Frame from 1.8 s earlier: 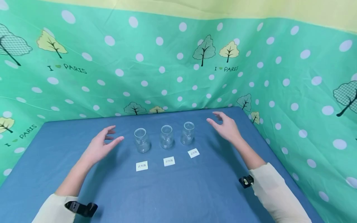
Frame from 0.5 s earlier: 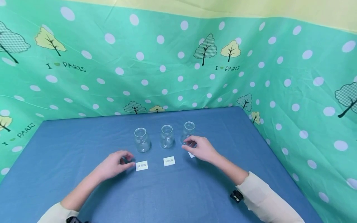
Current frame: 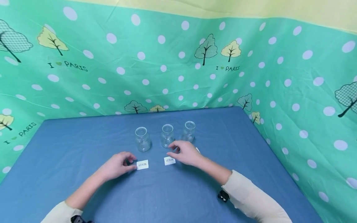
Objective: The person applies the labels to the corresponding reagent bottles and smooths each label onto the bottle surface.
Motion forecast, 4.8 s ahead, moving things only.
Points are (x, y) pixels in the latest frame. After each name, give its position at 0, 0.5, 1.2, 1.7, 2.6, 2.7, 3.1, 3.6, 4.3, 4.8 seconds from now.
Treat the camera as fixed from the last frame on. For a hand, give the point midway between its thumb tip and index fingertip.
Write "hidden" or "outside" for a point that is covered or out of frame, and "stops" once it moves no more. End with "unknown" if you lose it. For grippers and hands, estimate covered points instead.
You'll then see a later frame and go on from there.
white printed adhesive label: (143, 165) (143, 165) (142, 164) (142, 165) (143, 160) stops
left hand: (134, 166) (134, 166) (134, 167) (134, 167) (134, 166) (134, 167) (136, 167) (136, 165) (141, 165) (141, 163)
right hand: (165, 152) (151, 159) (142, 165) (143, 166) (144, 161) (144, 161) (145, 160) (145, 158) (143, 162) (143, 162)

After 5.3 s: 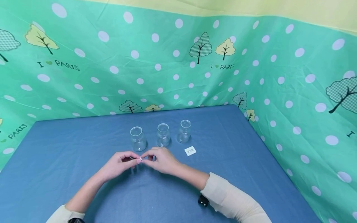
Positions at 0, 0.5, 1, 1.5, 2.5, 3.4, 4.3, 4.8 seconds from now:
white printed adhesive label: (140, 160) (142, 159) (144, 155) (148, 149) (154, 148) hidden (154, 150) (154, 150)
blank white label backing paper: hidden hidden hidden (143, 155) (143, 162) (142, 166) stops
left hand: (137, 162) (137, 162) (137, 162) (136, 162) (134, 170) (132, 173) stops
right hand: (138, 161) (141, 160) (146, 155) (150, 150) (156, 148) unknown

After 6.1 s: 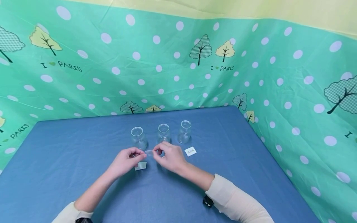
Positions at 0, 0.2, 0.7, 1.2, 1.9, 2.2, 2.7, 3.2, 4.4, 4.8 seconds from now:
white printed adhesive label: (149, 152) (148, 152) (148, 153) (147, 153) (147, 151) (147, 152) (144, 149) (140, 148) (139, 145) (139, 145)
left hand: (143, 157) (143, 157) (142, 154) (141, 154) (138, 154) (138, 153) (136, 153) (132, 150) (131, 147) (130, 146)
right hand: (151, 153) (151, 154) (148, 157) (146, 159) (150, 151) (149, 150) (146, 149) (142, 148) (141, 145) (141, 145)

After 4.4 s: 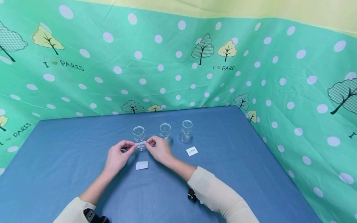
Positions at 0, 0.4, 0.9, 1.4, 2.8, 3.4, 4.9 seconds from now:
left hand: (132, 146) (132, 146) (130, 141) (130, 143) (129, 145) (143, 155) (161, 163)
right hand: (142, 144) (142, 144) (142, 140) (143, 141) (145, 144) (157, 150) (169, 159)

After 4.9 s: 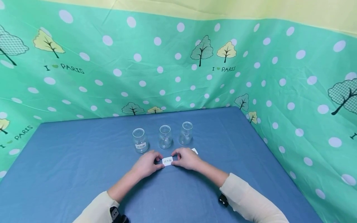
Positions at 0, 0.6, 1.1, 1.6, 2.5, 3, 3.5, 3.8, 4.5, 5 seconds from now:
white printed adhesive label: (167, 161) (167, 160) (167, 160) (167, 157) (168, 154) stops
right hand: (169, 161) (168, 160) (168, 160) (168, 158) (168, 156) (168, 153) (164, 158) (163, 158) (163, 157) (167, 154)

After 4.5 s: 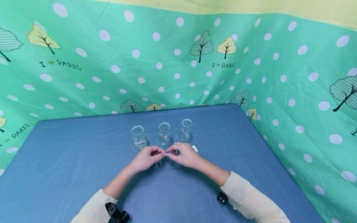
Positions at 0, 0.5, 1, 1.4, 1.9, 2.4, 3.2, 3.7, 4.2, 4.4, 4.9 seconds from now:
white printed adhesive label: (166, 153) (166, 151) (167, 149) (168, 147) (173, 144) (175, 143) (175, 143) (174, 143) stops
blank white label backing paper: hidden hidden hidden (165, 151) (166, 150) (168, 151) (168, 155) (169, 158) stops
left hand: (162, 157) (161, 155) (160, 155) (159, 156) (158, 156) (160, 157) (160, 161) (161, 164) (161, 164) (161, 161) (162, 153)
right hand: (163, 155) (167, 152) (170, 149) (172, 147) (176, 144) (178, 144) (178, 143) (177, 144) (177, 144) (177, 144) (174, 146)

